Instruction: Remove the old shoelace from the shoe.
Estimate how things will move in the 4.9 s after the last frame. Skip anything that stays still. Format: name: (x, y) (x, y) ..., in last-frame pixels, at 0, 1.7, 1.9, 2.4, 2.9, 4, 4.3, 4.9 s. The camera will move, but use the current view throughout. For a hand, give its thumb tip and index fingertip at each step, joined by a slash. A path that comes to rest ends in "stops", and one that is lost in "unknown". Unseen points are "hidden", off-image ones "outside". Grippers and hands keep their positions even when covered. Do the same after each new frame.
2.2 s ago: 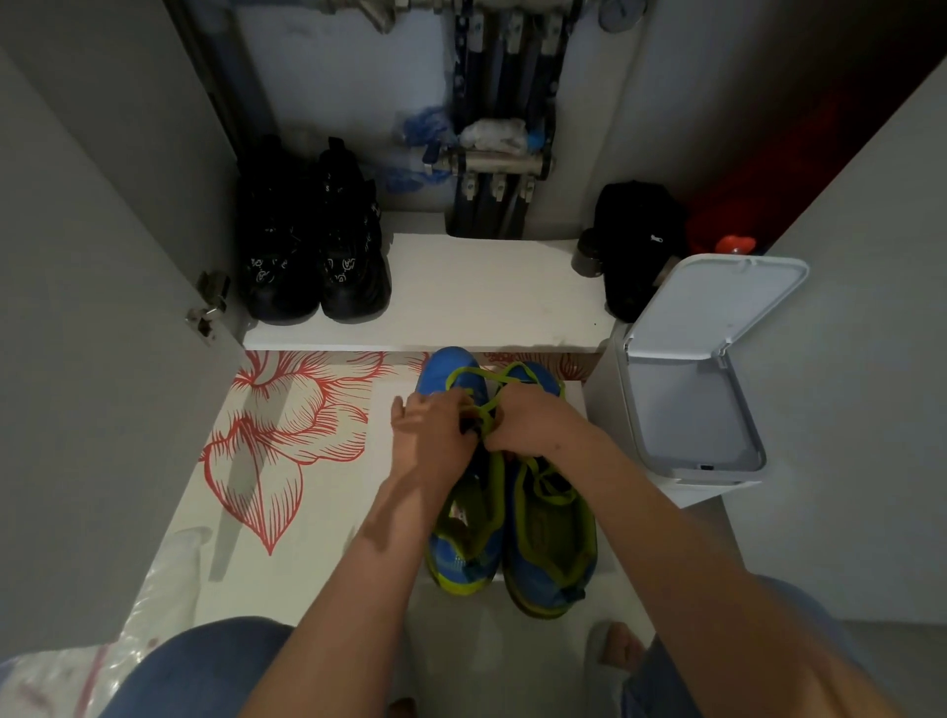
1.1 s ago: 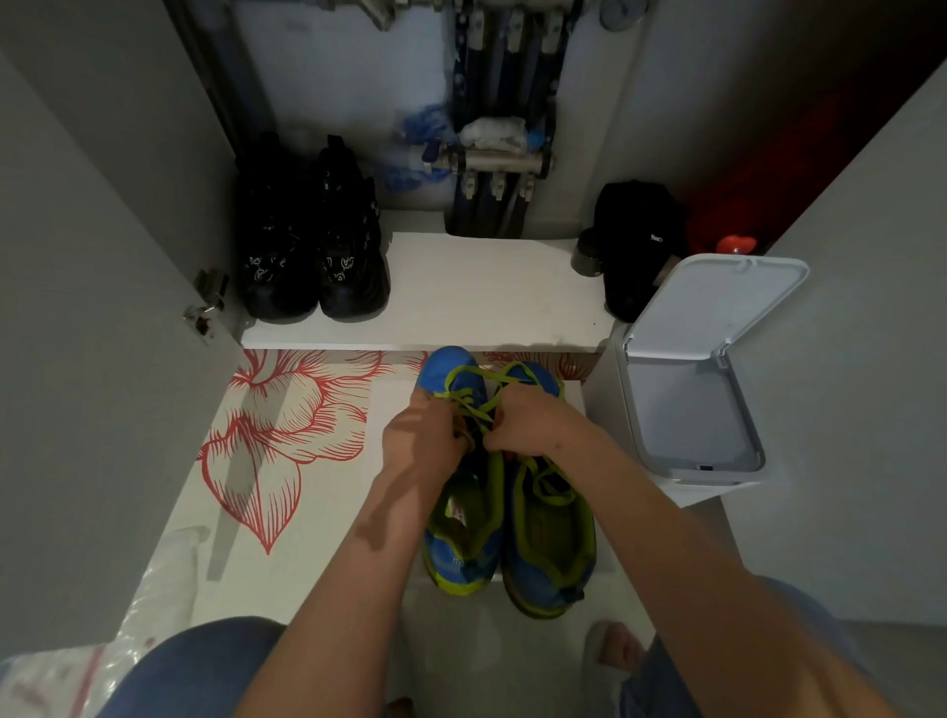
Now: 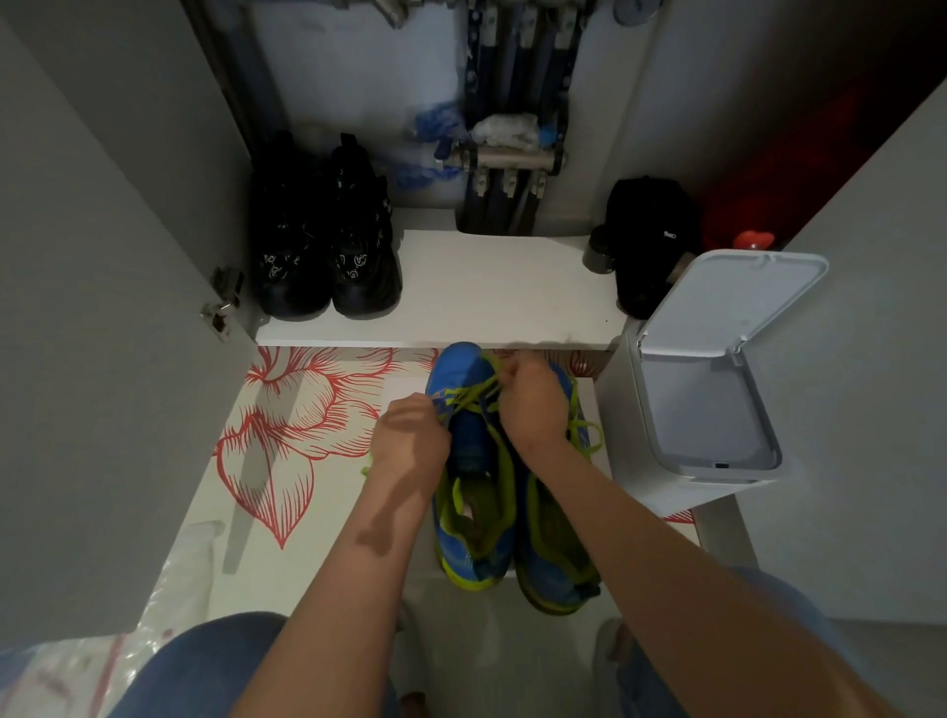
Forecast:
lime green shoelace: (476, 392) (494, 388) (462, 405) (506, 376) (497, 371) (495, 388) (464, 394) (451, 394)
left hand: (441, 415)/(426, 421) (437, 420)/(431, 420) (437, 418)/(430, 418) (433, 417)/(427, 417) (468, 399)/(468, 378) (474, 388)/(477, 391) (410, 364)/(423, 367) (393, 373)/(407, 370)
right hand: (518, 378)/(509, 378) (534, 344)/(528, 328) (465, 411)/(461, 394) (573, 322)/(573, 322) (487, 411)/(515, 412) (501, 425)/(516, 423) stops

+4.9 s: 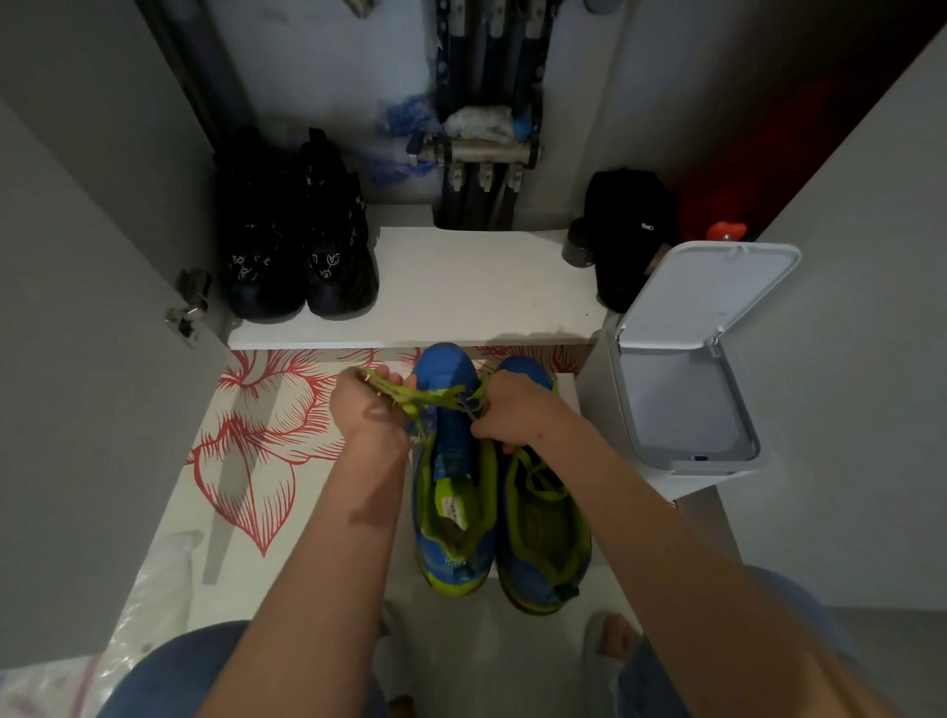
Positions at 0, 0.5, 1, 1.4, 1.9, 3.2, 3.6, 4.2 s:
lime green shoelace: (426, 395) (447, 392) (442, 396) (428, 400) (453, 390) (427, 397) (454, 392) (455, 381)
left hand: (366, 375)/(380, 373) (404, 375)/(419, 375) (355, 380)/(345, 339) (425, 429)/(397, 415) (414, 431)/(398, 429) (409, 428)/(400, 419) (413, 426)/(401, 415) (413, 432)/(401, 423)
right hand: (477, 426)/(493, 420) (476, 426)/(490, 420) (470, 373)/(468, 384) (451, 394)/(443, 380) (501, 364)/(497, 355) (446, 401)/(441, 393) (471, 337)/(469, 328) (508, 314)/(506, 312)

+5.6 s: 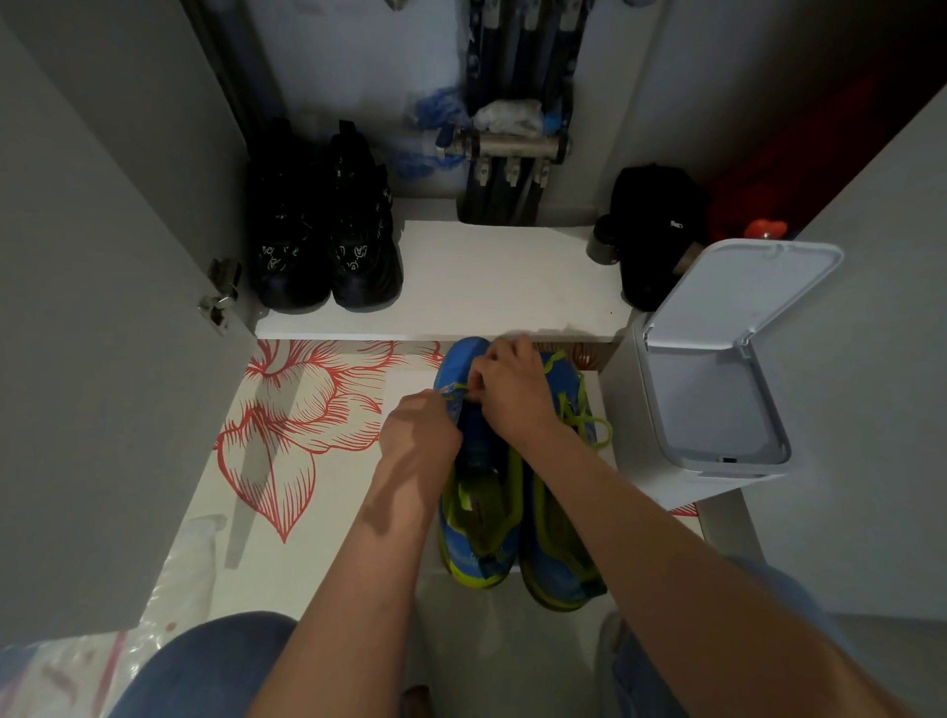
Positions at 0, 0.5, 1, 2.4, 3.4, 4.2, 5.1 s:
lime green shoelace: (460, 388) (487, 385) (491, 388) (500, 391) (433, 367) (438, 385) (482, 308)
left hand: (443, 423)/(427, 412) (463, 385)/(471, 361) (445, 382)/(446, 378) (485, 394)/(475, 385) (376, 335)/(388, 330) (465, 418)/(445, 424) (455, 404)/(432, 408)
right hand: (484, 384)/(476, 374) (493, 387)/(518, 405) (500, 417)/(524, 410) (501, 423)/(523, 419) (501, 423)/(521, 419) (480, 385)/(474, 363) (504, 240)/(489, 248)

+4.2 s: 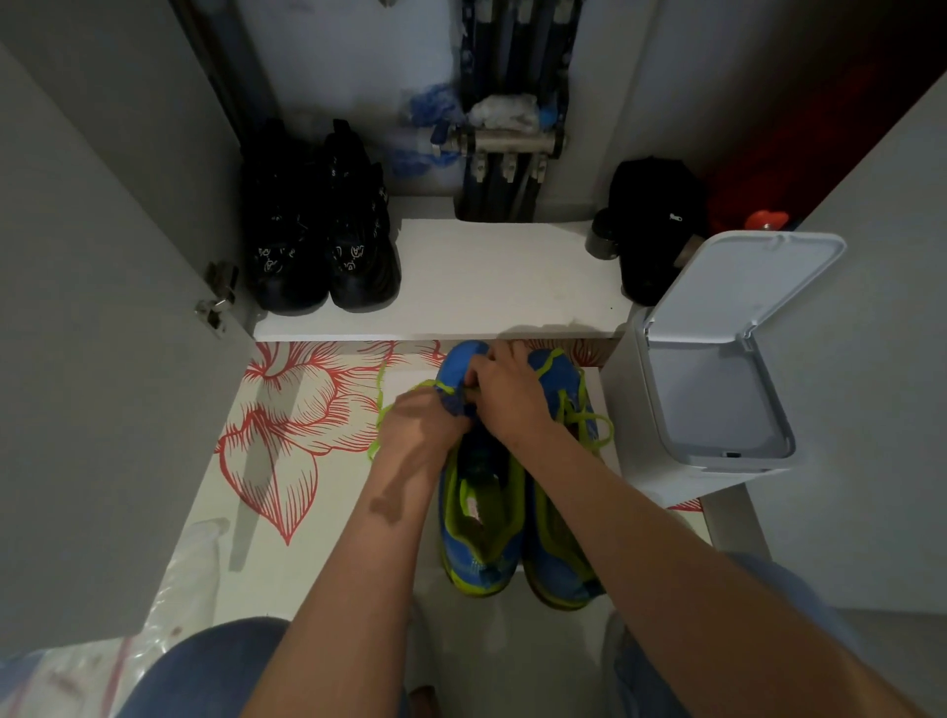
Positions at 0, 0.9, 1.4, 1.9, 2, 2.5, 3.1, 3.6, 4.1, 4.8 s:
lime green shoelace: (436, 385) (476, 307) (473, 300) (473, 316) (470, 300) (453, 335) (458, 351) (459, 330) (474, 339) (525, 402)
lime green shoelace: (582, 423) (582, 423) (582, 423) (582, 423) (582, 423) (582, 423) (582, 423) (582, 423) (582, 423) (568, 462)
blue and green sneaker: (479, 474) (478, 471) (479, 475) (480, 475) (481, 475) (479, 474) (481, 477) (481, 477) (483, 480) (488, 491)
left hand: (464, 418)/(445, 424) (454, 404)/(432, 408) (463, 340)/(488, 354) (458, 283)/(487, 300) (443, 260)/(473, 279) (433, 283)/(459, 301) (476, 425)/(444, 396) (462, 421)/(442, 402) (497, 373)/(494, 374) (509, 416)/(514, 409)
right hand: (479, 384)/(473, 362) (499, 237)/(483, 245) (533, 298)/(516, 285) (445, 404)/(461, 372) (452, 399)/(467, 379) (491, 375)/(484, 372) (461, 317)/(440, 343) (451, 278)/(434, 322) (504, 297)/(486, 315) (565, 476)/(534, 411)

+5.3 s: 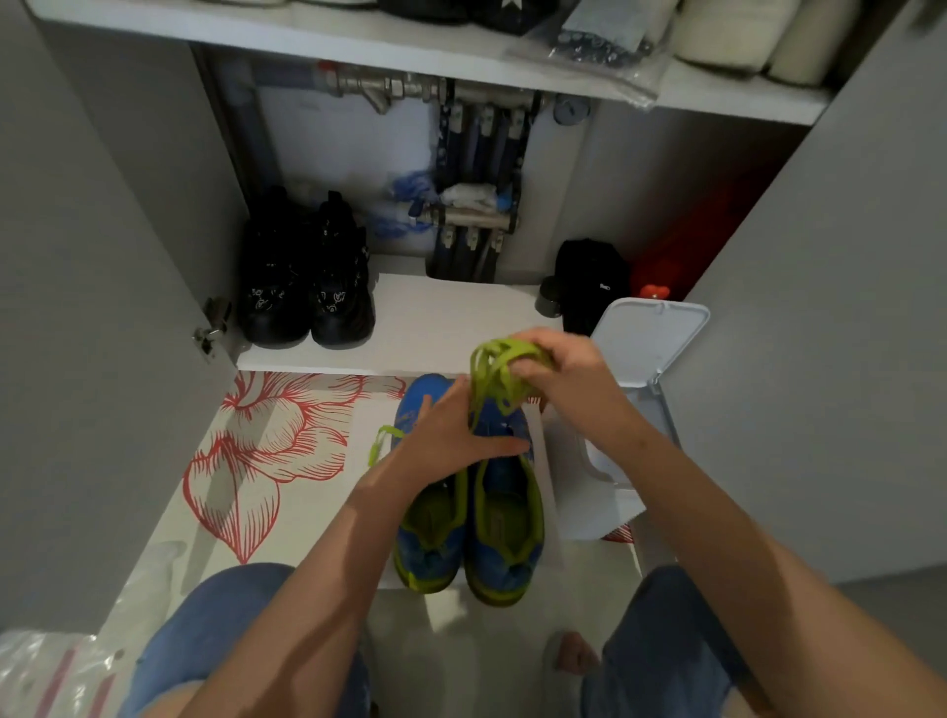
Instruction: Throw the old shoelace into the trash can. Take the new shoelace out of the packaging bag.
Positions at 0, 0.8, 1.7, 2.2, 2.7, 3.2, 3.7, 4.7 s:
lime green shoelace: (493, 375) (542, 336) (643, 323) (641, 370) (622, 450) hidden hidden hidden
lime green shoelace: (509, 366) (572, 342) (675, 316) (650, 367) (623, 452) hidden hidden hidden
clear plastic zip bag: (604, 44) (604, 44) (604, 44) (604, 44) (604, 44) (619, 29) (579, 70) (494, 407)
black shoelace bundle: (599, 49) (599, 49) (599, 49) (599, 49) (599, 49) (603, 40) (565, 70) (502, 461)
left hand: (527, 438)/(506, 386) (528, 312)/(544, 305) (622, 331)/(641, 353) (625, 390)/(618, 392) (623, 378)/(626, 384) (570, 155)/(573, 168) (556, 112)/(565, 127) (505, 382)/(487, 396)
right hand: (511, 362)/(496, 351) (502, 400)/(535, 351) (627, 334)/(617, 322) (638, 400)/(638, 384) (640, 378)/(635, 380) (655, 125)/(685, 72) (574, 147)/(573, 152) (478, 415)/(488, 404)

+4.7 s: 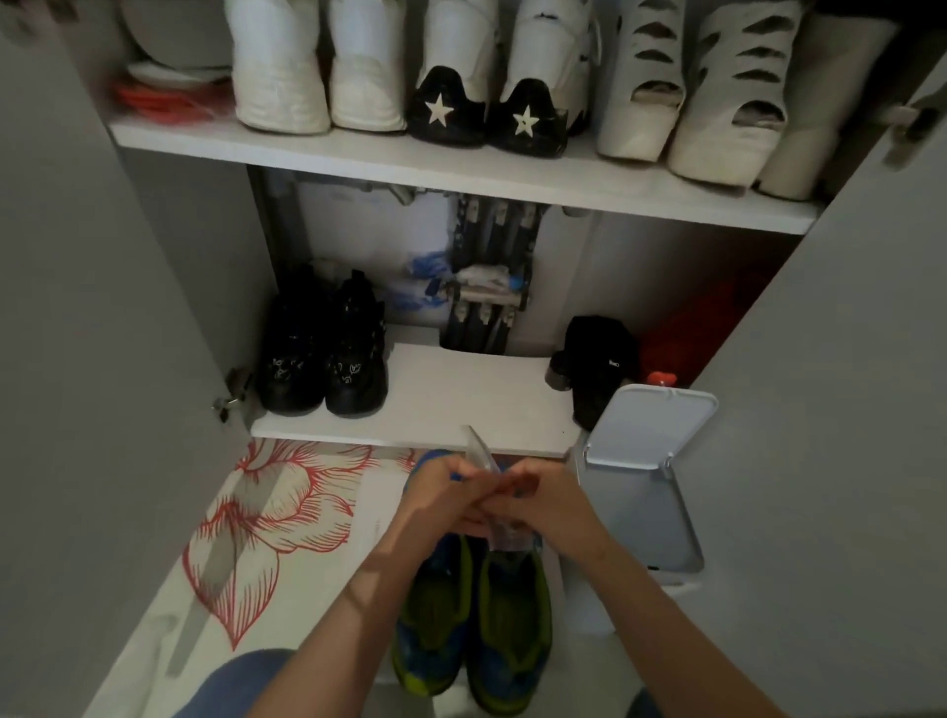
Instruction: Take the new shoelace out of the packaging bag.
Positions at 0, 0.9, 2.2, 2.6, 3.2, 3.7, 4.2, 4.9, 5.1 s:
clear plastic zip bag: (500, 496) (509, 502) (513, 471) (521, 474) (515, 458) (451, 409) (488, 418) (633, 473) (654, 471)
black shoelace bundle: (507, 552) (512, 549) (508, 482) (506, 499) (500, 443) (525, 444) (514, 544) stops
left hand: (511, 471)/(493, 485) (501, 475)/(507, 483) (483, 444)/(483, 460) (521, 447)/(526, 463) (480, 429)/(495, 437) (400, 382)/(407, 387) (444, 395)/(448, 395) (552, 475)/(560, 478) (618, 486)/(632, 468)
right hand: (484, 503)/(494, 491) (491, 483)/(499, 476) (562, 440)/(556, 434) (503, 471)/(481, 457) (485, 479)/(490, 427) (511, 456)/(513, 436) (493, 552)/(494, 488) (665, 466)/(652, 460) (650, 498)/(663, 460)

